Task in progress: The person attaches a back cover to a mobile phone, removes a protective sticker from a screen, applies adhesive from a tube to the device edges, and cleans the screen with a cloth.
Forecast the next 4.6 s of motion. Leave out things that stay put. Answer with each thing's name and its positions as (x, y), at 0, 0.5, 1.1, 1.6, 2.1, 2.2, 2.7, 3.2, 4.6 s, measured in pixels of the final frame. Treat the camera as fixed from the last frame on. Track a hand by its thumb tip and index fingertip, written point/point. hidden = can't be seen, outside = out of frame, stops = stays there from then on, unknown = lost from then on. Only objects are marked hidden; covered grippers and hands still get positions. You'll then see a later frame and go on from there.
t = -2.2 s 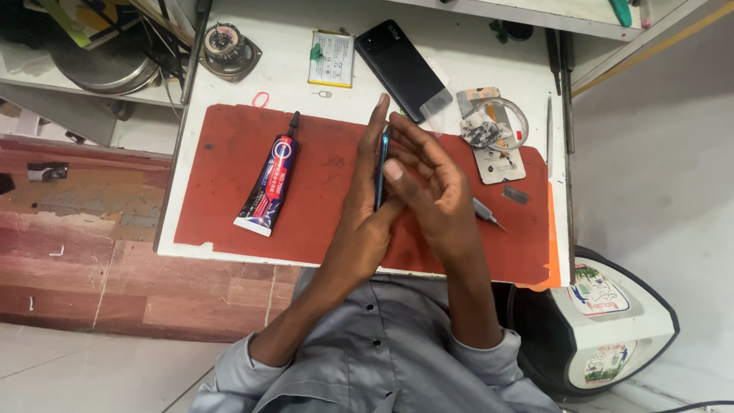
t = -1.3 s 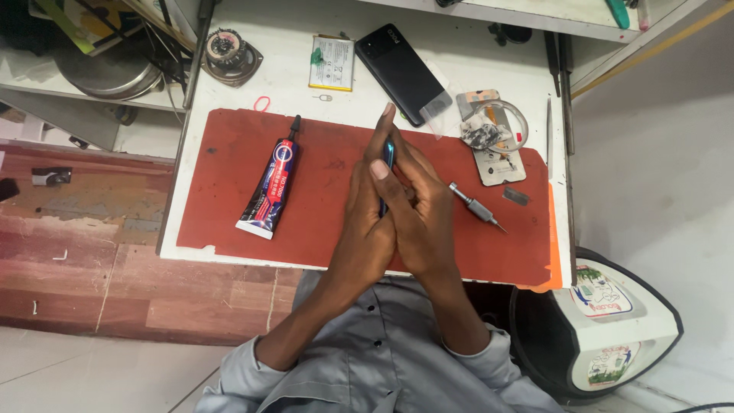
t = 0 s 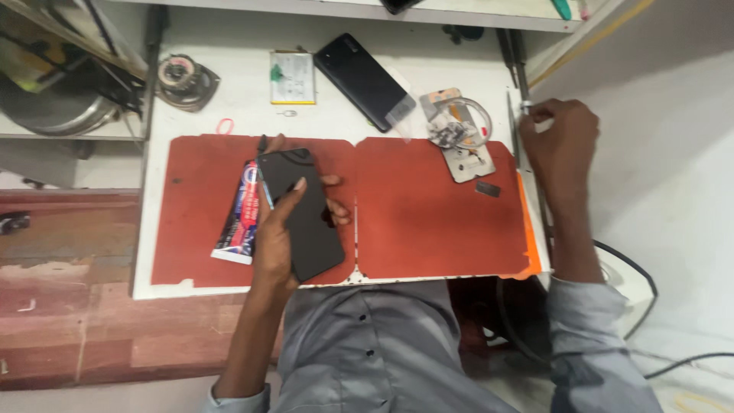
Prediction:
blue-edged smartphone: (302, 213) (304, 213) (305, 214) (305, 213) (314, 225) (316, 225) (316, 229) (323, 237) (339, 260)
crumpled stained white cloth: (448, 131) (448, 131) (454, 115) (424, 162) (380, 188) (376, 186) (375, 207) (373, 204) (451, 192)
gray precision screwdriver: (528, 114) hidden hidden (516, 136) stops
left hand: (301, 182)/(290, 143) (303, 183)/(289, 143) (306, 187)/(290, 144) (313, 206)/(298, 141) (322, 223)/(346, 183) (324, 223)/(349, 185) (326, 228)/(356, 190) (333, 235)/(365, 204) (325, 252)/(402, 193)
right hand: (529, 117)/(536, 110) (493, 118)/(510, 107) (468, 106)/(461, 101) (440, 167)/(431, 147) (396, 189)/(396, 159) (393, 190)/(392, 160) (393, 191)/(387, 180) (384, 190)/(383, 180) (456, 186)/(462, 168)

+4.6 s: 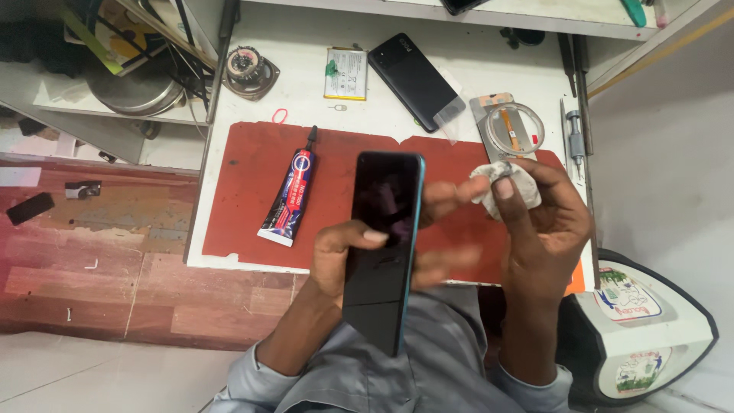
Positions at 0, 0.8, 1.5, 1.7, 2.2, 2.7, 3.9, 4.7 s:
blue-edged smartphone: (383, 247) (379, 194) (351, 172) (361, 184) (362, 235) (335, 225) (375, 203) (319, 168)
blue and red adhesive tube: (290, 194) (290, 194) (290, 194) (284, 195) (363, 143) (461, 170) (543, 206) (411, 242)
crumpled stained white cloth: (505, 188) (462, 195) (421, 201) stops
small black tube cap: (313, 133) (313, 133) (313, 133) (307, 134) (344, 148) (379, 160) (457, 169) hidden
left hand: (371, 238)/(451, 187) (384, 183)/(406, 122) (408, 214)/(385, 165) (411, 237)/(395, 178) (396, 286)/(409, 177) (352, 235)/(386, 175) (394, 201)/(401, 146) (336, 150)/(323, 105)
right hand: (505, 186)/(512, 169) (455, 191)/(457, 179) (358, 215)/(367, 186) (391, 220)/(375, 194) (411, 181)/(403, 157) (443, 168)/(441, 151) (578, 200)/(536, 183) (420, 239)/(401, 202)

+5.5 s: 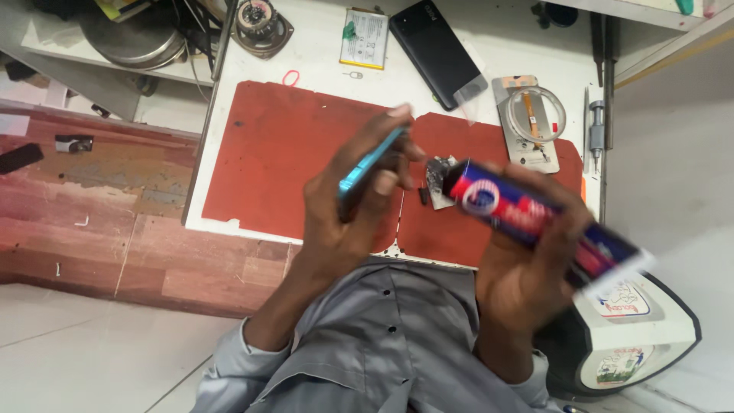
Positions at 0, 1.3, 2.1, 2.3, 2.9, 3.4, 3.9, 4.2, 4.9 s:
blue-edged smartphone: (369, 172) (398, 211) (397, 212) (398, 212) (398, 212) (398, 213) (399, 214) (399, 214) (396, 199)
blue and red adhesive tube: (539, 224) (536, 308) (532, 313) (535, 309) (532, 314) (528, 322) (526, 325) (524, 327) (565, 306)
left hand: (393, 173)/(389, 119) (424, 194)/(433, 156) (424, 192)/(434, 153) (426, 192)/(433, 158) (429, 194)/(435, 158) (433, 197)/(437, 157) (432, 198)/(436, 158) (434, 199)/(439, 154) (422, 214)/(433, 149)
right hand: (586, 228)/(539, 185) (607, 346)/(536, 259) (592, 348)/(537, 264) (604, 348)/(535, 261) (600, 340)/(531, 259) (597, 349)/(531, 264) (550, 333)/(527, 271) (542, 329)/(529, 273) (637, 322)/(595, 253)

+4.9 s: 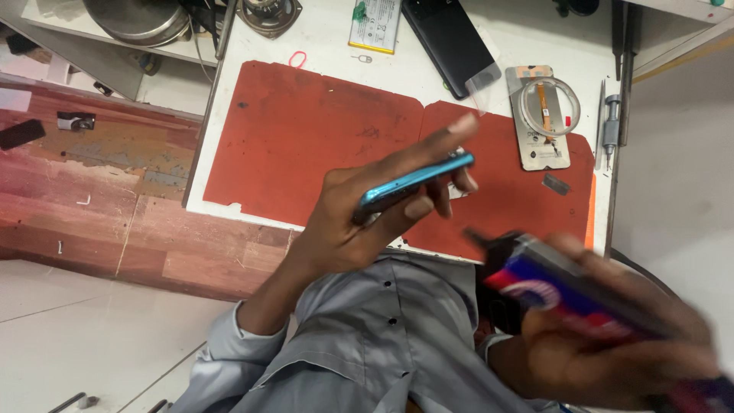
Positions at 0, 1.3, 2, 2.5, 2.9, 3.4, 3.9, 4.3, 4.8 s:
blue-edged smartphone: (411, 187) (420, 207) (422, 212) (425, 212) (426, 212) (418, 222) (420, 222) stops
left hand: (437, 203)/(452, 135) (440, 223)/(475, 182) (449, 229)/(482, 187) (447, 229)/(484, 181) (450, 229)/(487, 180) (433, 211)/(475, 182) (438, 200)/(478, 181) (438, 205)/(478, 183) (440, 210)/(478, 182)

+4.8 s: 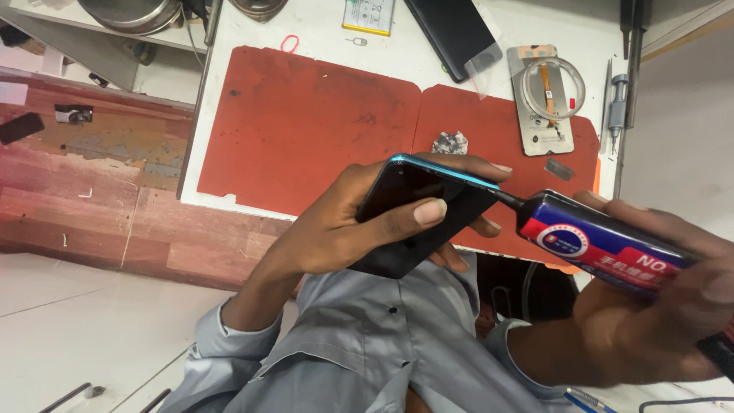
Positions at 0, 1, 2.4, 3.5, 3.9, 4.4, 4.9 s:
blue-edged smartphone: (420, 213) (412, 216) (410, 217) (398, 207) stops
blue and red adhesive tube: hidden hidden (583, 267) (552, 262) (551, 255) (545, 264) (560, 271)
left hand: (435, 202)/(476, 172) (421, 174)/(474, 153) (416, 153)/(470, 134) (403, 139)/(454, 113) (402, 138)/(451, 114) (402, 130)/(452, 113) (396, 126)/(448, 106)

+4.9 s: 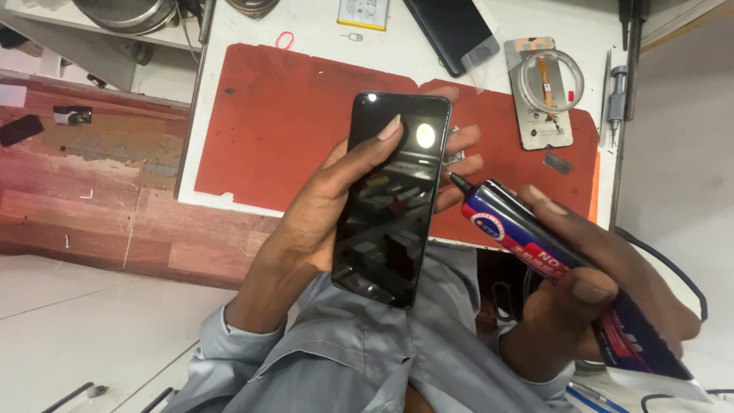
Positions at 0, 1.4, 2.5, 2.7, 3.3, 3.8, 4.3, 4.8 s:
blue-edged smartphone: (391, 198) (389, 195) (383, 187) (380, 185) (376, 179) stops
blue and red adhesive tube: (557, 265) (538, 269) (531, 260) (531, 262) (531, 265) (531, 265) (546, 285) (538, 273)
left hand: (388, 120)/(443, 98) (385, 119)/(435, 99) (380, 111)/(426, 104) (373, 109)/(425, 102) (370, 109)/(416, 89) (370, 102)/(417, 81) (367, 102)/(415, 79) (363, 100)/(413, 74)
right hand: (593, 286)/(562, 213) (559, 278)/(527, 229) (534, 239)/(515, 198) (536, 256)/(516, 212) (542, 258)/(515, 220) (539, 256)/(514, 223) (572, 273)/(526, 221) (548, 261)/(515, 232)

